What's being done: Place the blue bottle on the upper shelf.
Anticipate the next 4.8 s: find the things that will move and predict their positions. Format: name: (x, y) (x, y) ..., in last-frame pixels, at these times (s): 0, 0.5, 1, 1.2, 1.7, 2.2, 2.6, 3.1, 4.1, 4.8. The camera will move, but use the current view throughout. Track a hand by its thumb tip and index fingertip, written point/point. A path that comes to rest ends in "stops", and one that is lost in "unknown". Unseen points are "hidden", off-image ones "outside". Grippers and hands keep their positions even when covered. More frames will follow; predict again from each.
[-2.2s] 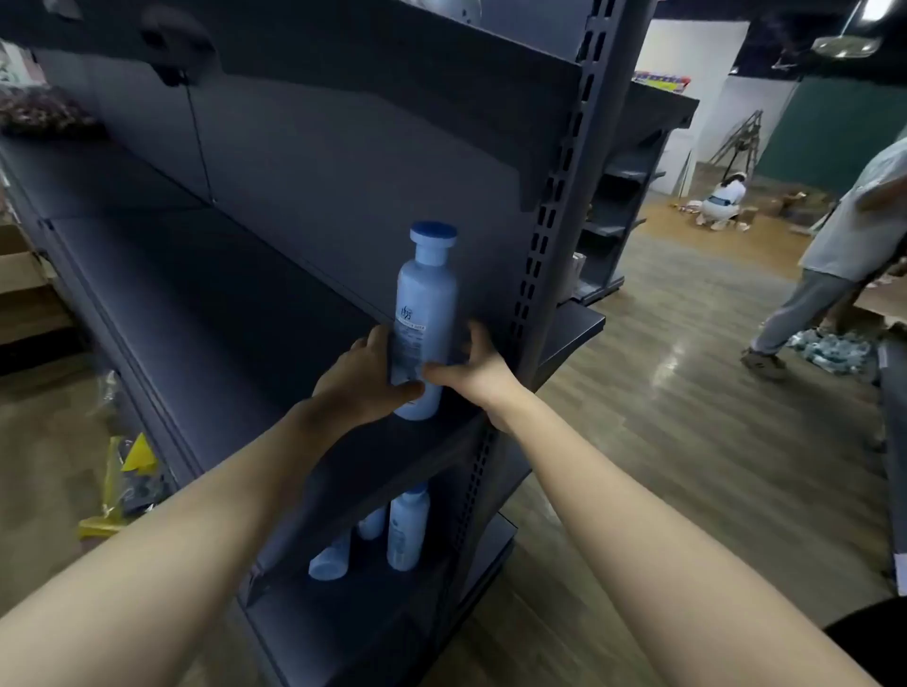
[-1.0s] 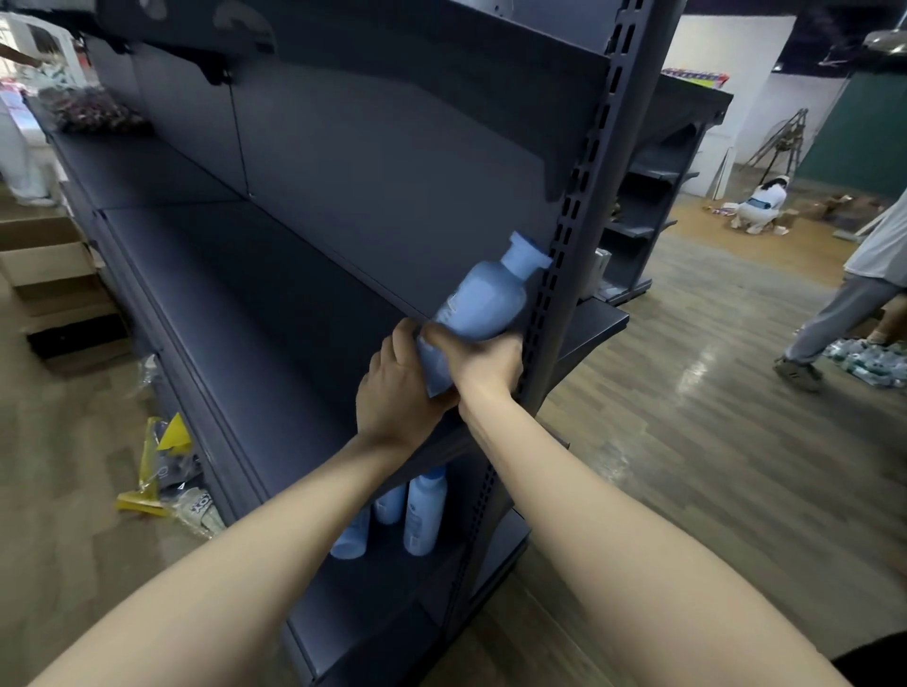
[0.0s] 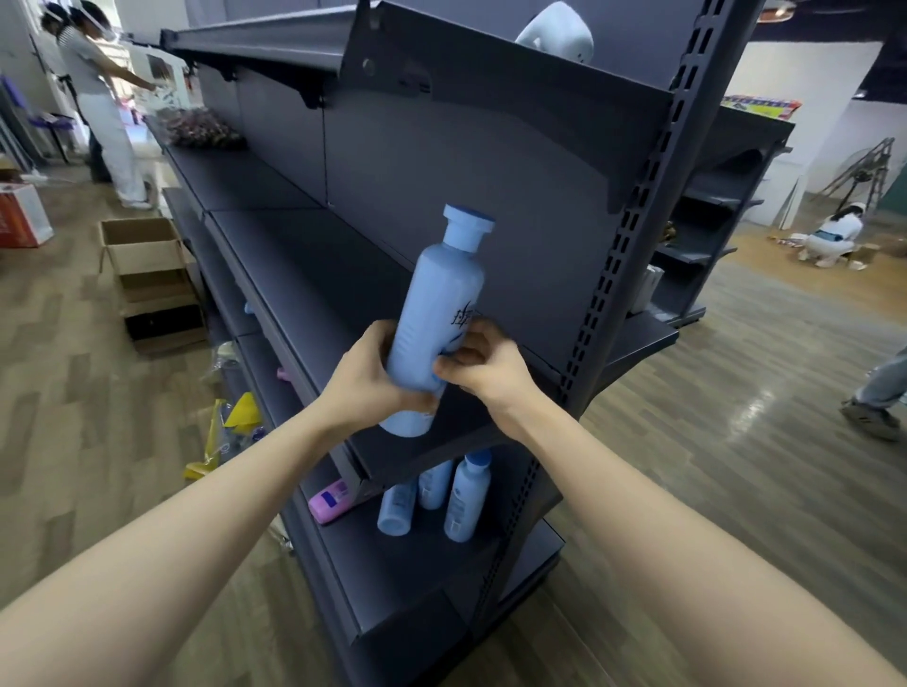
light blue shampoo bottle: (435, 323) (383, 333) (292, 317) (240, 320) (125, 340) (36, 352) outside outside outside (25, 206)
left hand: (439, 404)/(414, 341) (375, 420)/(388, 359) (310, 391)/(292, 333) (270, 394)/(241, 340) (172, 408)/(132, 357) (70, 420)/(32, 369) outside outside (8, 266)/outside (38, 233)/(24, 212)
right hand: (430, 367)/(449, 334) (352, 373)/(374, 333) (252, 355)/(304, 316) (207, 367)/(253, 316) (101, 393)/(140, 338) (10, 409)/(52, 354) outside outside outside (15, 226)/(29, 212)

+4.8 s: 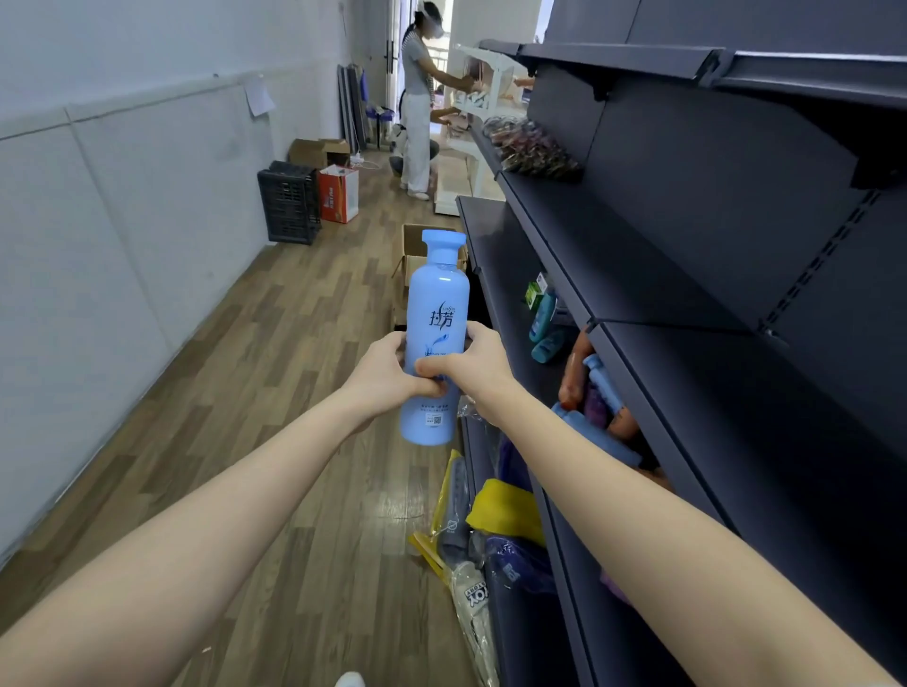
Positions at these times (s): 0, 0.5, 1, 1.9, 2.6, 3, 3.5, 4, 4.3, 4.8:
light blue shampoo bottle: (435, 339) (417, 263) (414, 239) (490, 186) (554, 170) (572, 159) (604, 179) (653, 200) (669, 205) (680, 211)
left hand: (442, 391)/(431, 347) (426, 311)/(416, 277) (423, 284)/(414, 256) (491, 223)/(487, 199) (552, 203)/(556, 184) (569, 187)/(579, 178) (600, 216)/(613, 203) (647, 241)/(666, 230) (660, 246)/(679, 232) (672, 251)/(690, 237)
right hand: (417, 371)/(433, 340) (404, 292)/(420, 271) (405, 268)/(419, 249) (477, 209)/(489, 196) (543, 198)/(557, 187) (566, 186)/(578, 174) (596, 199)/(621, 195) (642, 222)/(671, 216) (655, 230)/(688, 226) (665, 235)/(699, 231)

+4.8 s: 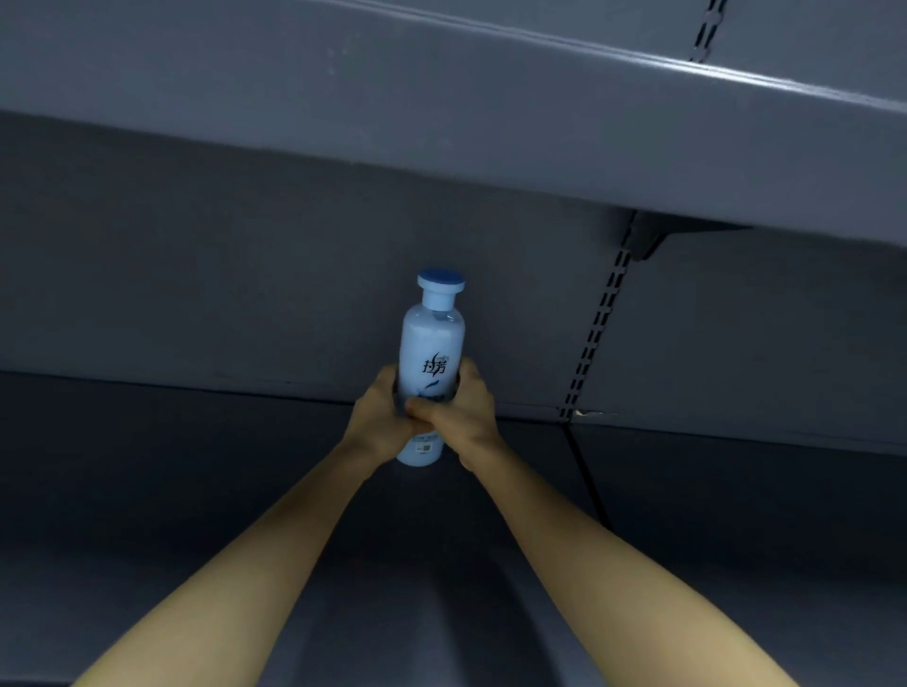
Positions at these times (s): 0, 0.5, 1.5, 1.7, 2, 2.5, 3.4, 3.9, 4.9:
light blue shampoo bottle: (429, 370) (427, 358) (427, 347) (425, 349) (422, 357) (420, 359) (396, 355) stops
left hand: (438, 420)/(419, 377) (432, 422)/(417, 358) (423, 405)/(412, 365) (424, 407)/(410, 367) (421, 421)/(410, 378) (417, 423)/(401, 394) (453, 549)/(416, 504) outside outside
right hand: (405, 406)/(433, 365) (406, 398)/(433, 353) (407, 382)/(435, 346) (407, 380)/(435, 348) (401, 392)/(431, 359) (402, 403)/(430, 373) (488, 539)/(490, 490) outside/(589, 678) outside

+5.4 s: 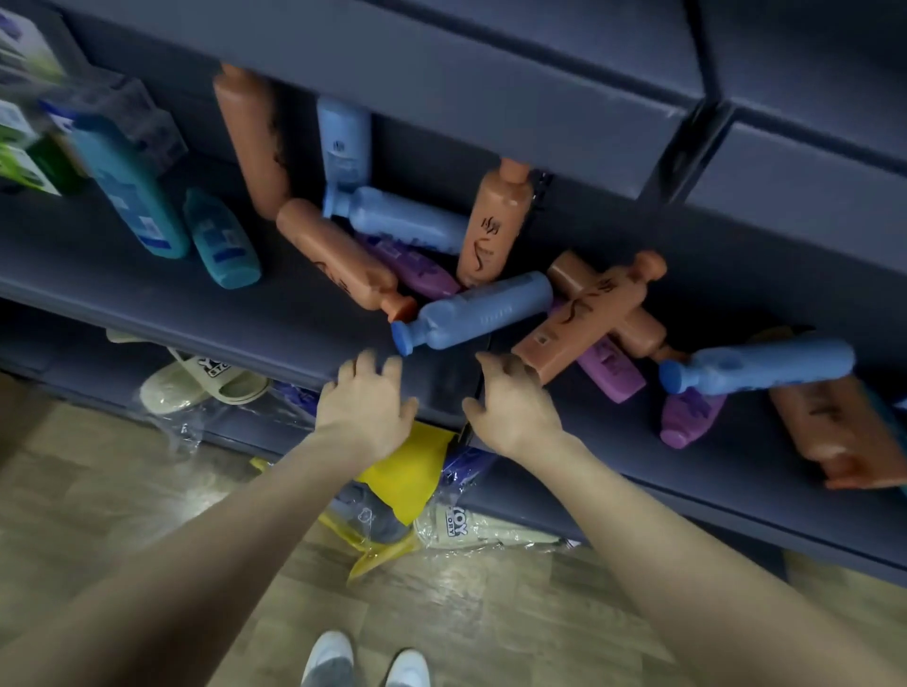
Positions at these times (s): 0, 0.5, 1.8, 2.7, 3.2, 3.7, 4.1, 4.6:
light blue shampoo bottle: (476, 313) (476, 313) (475, 335) (493, 329) (481, 336) (469, 357) (456, 352) (447, 376)
left hand: (413, 391)/(394, 351) (419, 352)/(389, 321) (453, 368)/(454, 333) (433, 400)/(436, 338) (437, 417)/(403, 328) (444, 448)/(425, 352) (451, 442)/(414, 364) (458, 454)/(422, 398)
right hand: (465, 396)/(480, 351) (444, 360)/(449, 299) (448, 361)/(480, 295) (454, 353)/(488, 303) (495, 324)/(515, 322) (475, 331)/(489, 338) (432, 373)/(466, 337) (422, 409)/(458, 348)

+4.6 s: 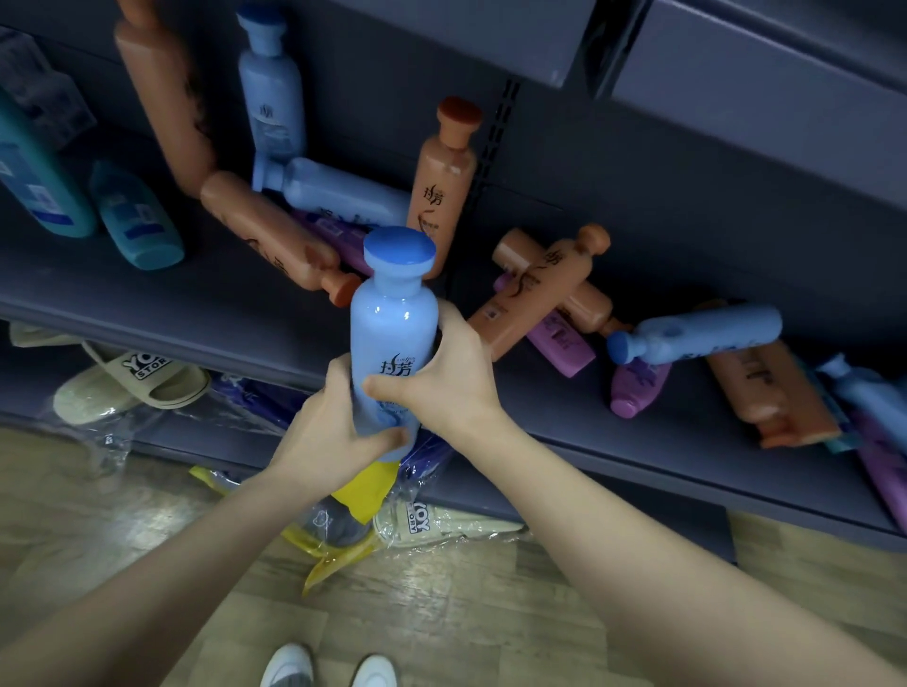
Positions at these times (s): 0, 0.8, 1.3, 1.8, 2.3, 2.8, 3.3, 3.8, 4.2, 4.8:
light blue shampoo bottle: (391, 348) (429, 304) (530, 179) hidden hidden hidden hidden hidden hidden outside
left hand: (406, 432)/(366, 374) (420, 415)/(374, 313) (462, 422)/(387, 206) unknown
right hand: (364, 380)/(401, 316) (388, 380)/(429, 241) (418, 340)/(482, 89) unknown

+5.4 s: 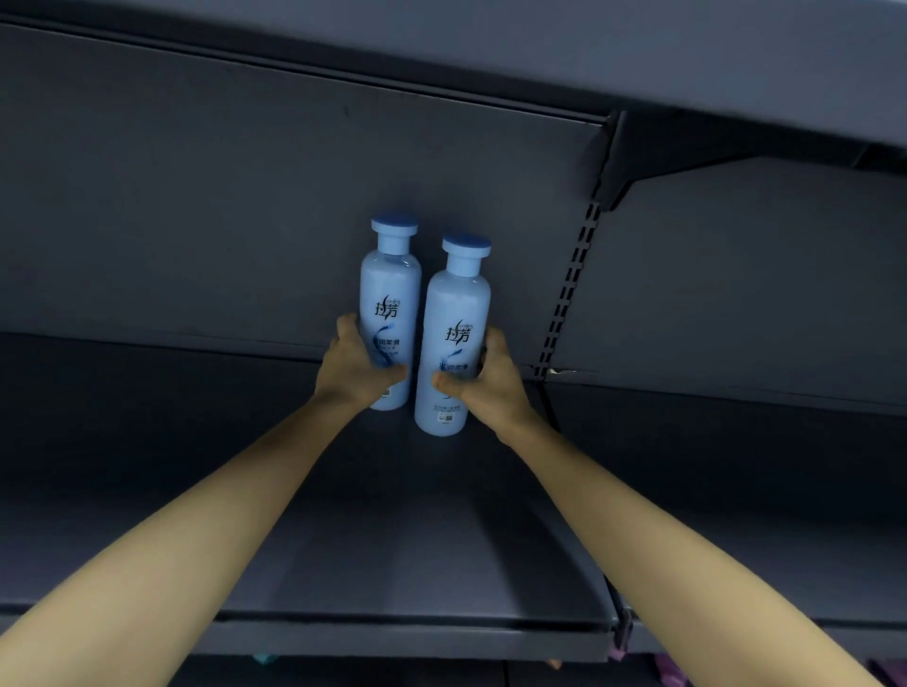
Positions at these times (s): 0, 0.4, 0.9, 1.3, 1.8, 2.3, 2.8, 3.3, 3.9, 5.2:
left hand: (405, 368)/(366, 321) (403, 366)/(373, 331) (402, 367)/(373, 334) (401, 366)/(371, 333) (400, 366)/(371, 331) (388, 393)/(358, 369) (414, 436)/(386, 412) (489, 480)/(446, 451) (573, 609)/(515, 559) outside
right hand: (433, 378)/(462, 332) (425, 400)/(454, 361) (423, 392)/(451, 354) (424, 390)/(450, 355) (425, 390)/(450, 350) (435, 394)/(458, 379) (451, 446)/(464, 409) (521, 488)/(524, 440) (627, 627)/(606, 555) outside

